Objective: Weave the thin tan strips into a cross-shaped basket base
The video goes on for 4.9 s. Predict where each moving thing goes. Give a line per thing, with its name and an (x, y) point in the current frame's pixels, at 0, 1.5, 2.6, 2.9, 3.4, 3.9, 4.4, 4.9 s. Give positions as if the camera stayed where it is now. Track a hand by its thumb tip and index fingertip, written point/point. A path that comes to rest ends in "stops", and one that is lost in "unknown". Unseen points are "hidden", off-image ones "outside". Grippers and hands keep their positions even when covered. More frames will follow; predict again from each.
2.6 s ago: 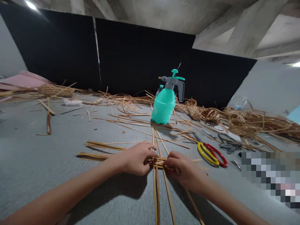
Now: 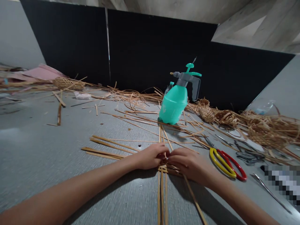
right hand: (171, 160)/(169, 165) (165, 171)/(161, 167) (168, 164)/(163, 167) (165, 166)/(165, 168) (166, 163)/(164, 166) (167, 161)/(167, 163) (166, 161)/(167, 163) (173, 162)/(169, 168)

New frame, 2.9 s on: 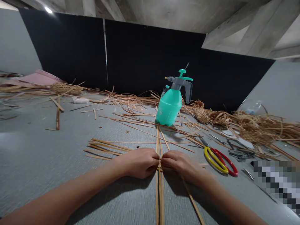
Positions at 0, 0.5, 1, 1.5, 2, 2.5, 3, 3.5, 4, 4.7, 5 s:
right hand: (163, 165)/(162, 167) (163, 163)/(161, 165) (164, 160)/(164, 163) (164, 161)/(165, 163) (170, 161)/(167, 167) (164, 169)/(163, 171) (164, 170)/(163, 173) (165, 158)/(162, 161) (164, 161)/(159, 162) (163, 160)/(157, 162) (160, 160)/(156, 162)

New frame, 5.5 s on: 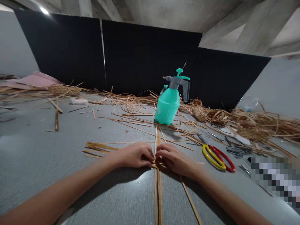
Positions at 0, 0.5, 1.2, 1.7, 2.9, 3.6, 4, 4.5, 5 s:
left hand: (153, 167)/(155, 167) (151, 166)/(150, 169) (150, 163)/(151, 166) (150, 160)/(149, 166) (157, 168)/(163, 171) (158, 167)/(171, 172) (157, 167)/(175, 171) (159, 169)/(171, 176) (159, 168)/(167, 176)
right hand: (162, 157)/(156, 160) (154, 162)/(154, 163) (154, 164)/(152, 164) (157, 161)/(153, 163) (178, 173)/(169, 161) (172, 169)/(169, 163) (167, 168)/(166, 164) (164, 168)/(164, 166) (164, 167)/(162, 164)

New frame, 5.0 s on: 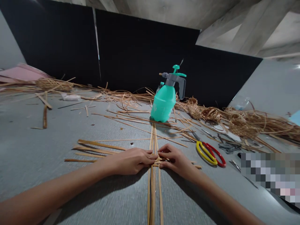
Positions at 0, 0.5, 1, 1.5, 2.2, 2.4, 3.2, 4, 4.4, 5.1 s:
left hand: (153, 166)/(161, 173) (153, 166)/(160, 175) (153, 166)/(161, 173) (151, 167)/(167, 167) (155, 163)/(161, 170) (155, 153)/(158, 157) (159, 157)/(159, 156) stops
right hand: (158, 165)/(156, 161) (158, 165)/(158, 165) (160, 162)/(161, 166) (163, 161)/(165, 167) (161, 158)/(160, 161) (164, 156)/(160, 161) (164, 152)/(161, 153) (161, 162)/(156, 161) (160, 163)/(156, 162) (159, 165)/(157, 161)

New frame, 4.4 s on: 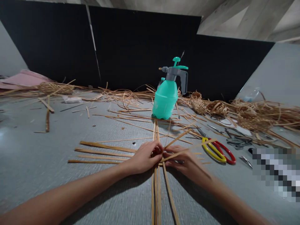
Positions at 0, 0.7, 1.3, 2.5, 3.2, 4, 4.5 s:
left hand: (162, 155)/(164, 155) (161, 157)/(163, 155) (162, 166)/(163, 156) (164, 162)/(163, 157) (164, 163)/(164, 156) (158, 162)/(160, 163) (157, 157)/(163, 160)

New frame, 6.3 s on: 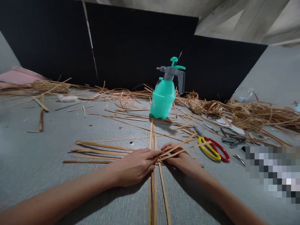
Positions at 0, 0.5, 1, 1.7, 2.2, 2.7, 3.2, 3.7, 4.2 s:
right hand: (163, 158)/(162, 154) (207, 125)/(203, 125) (188, 152)/(186, 155) (174, 149)/(171, 152) (186, 150)/(181, 153) (184, 156)/(184, 160) (182, 154)/(180, 157) (175, 155)/(174, 160) (175, 156)/(175, 159)

